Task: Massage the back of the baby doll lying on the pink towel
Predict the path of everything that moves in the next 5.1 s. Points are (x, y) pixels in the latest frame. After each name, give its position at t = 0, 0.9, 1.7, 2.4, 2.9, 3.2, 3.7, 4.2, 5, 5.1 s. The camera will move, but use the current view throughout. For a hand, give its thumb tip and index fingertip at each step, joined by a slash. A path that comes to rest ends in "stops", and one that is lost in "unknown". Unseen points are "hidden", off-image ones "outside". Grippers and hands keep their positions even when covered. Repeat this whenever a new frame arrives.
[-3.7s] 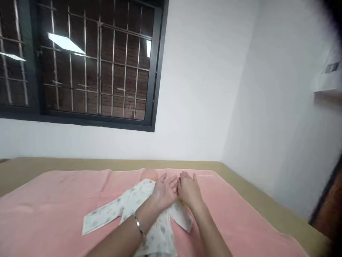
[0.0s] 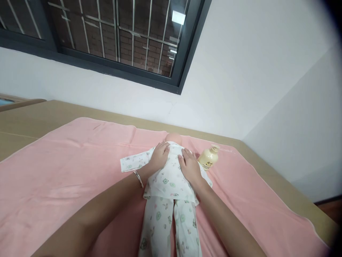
left hand: (170, 147)/(173, 146) (168, 149)/(169, 145) (170, 151)/(171, 146) stops

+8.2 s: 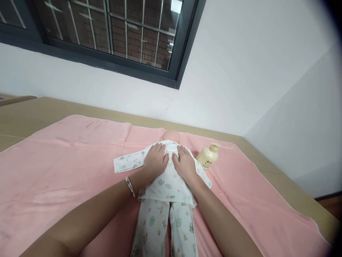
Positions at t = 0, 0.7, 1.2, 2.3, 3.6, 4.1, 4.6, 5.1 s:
left hand: (167, 153)/(167, 146) (165, 155)/(167, 147) (167, 155)/(169, 153) (167, 155)/(170, 150) (165, 154)/(164, 145) (166, 153)/(170, 150) (166, 154)/(169, 150) (166, 153)/(169, 147)
right hand: (175, 154)/(177, 146) (174, 154)/(176, 147) (174, 155)/(172, 154) (174, 155)/(173, 148) (175, 155)/(176, 146) (176, 155)/(173, 147) (175, 155)/(173, 147) (175, 155)/(175, 145)

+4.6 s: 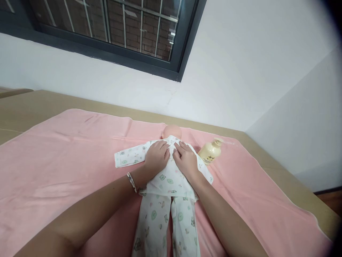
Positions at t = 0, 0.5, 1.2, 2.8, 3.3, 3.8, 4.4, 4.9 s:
baby doll in white patterned pajamas: (170, 178) (170, 178) (170, 178) (172, 178) (173, 163) (170, 178) stops
left hand: (168, 149)/(170, 145) (167, 148)/(170, 142) (167, 148)/(168, 141) (162, 149)/(164, 141) (161, 151)/(162, 144) (173, 142)/(172, 136) (200, 132)/(204, 136) (180, 133)/(187, 135)
right hand: (176, 150)/(174, 142) (176, 150)/(176, 140) (175, 150)/(175, 141) (212, 150)/(210, 134) unknown

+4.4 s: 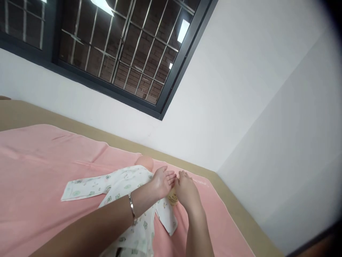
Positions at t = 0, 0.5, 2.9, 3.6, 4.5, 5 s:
left hand: (168, 167)/(173, 172) (146, 166)/(155, 169) (150, 182)/(161, 168) (131, 166)/(137, 167) (132, 170)/(137, 173) (133, 173)/(138, 170)
right hand: (179, 178)/(177, 174) (176, 171)/(177, 178) (126, 196)/(143, 155) (133, 179)/(132, 170) (137, 182)/(138, 176) (139, 179)/(145, 180)

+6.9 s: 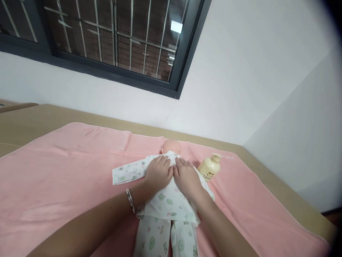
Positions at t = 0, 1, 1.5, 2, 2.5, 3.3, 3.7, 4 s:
left hand: (171, 166)/(172, 160) (169, 165)/(167, 154) (169, 165)/(171, 158) (170, 164)/(171, 156) (169, 164)/(170, 156) (168, 164)/(167, 155) (170, 165)/(172, 160) (169, 164)/(169, 159)

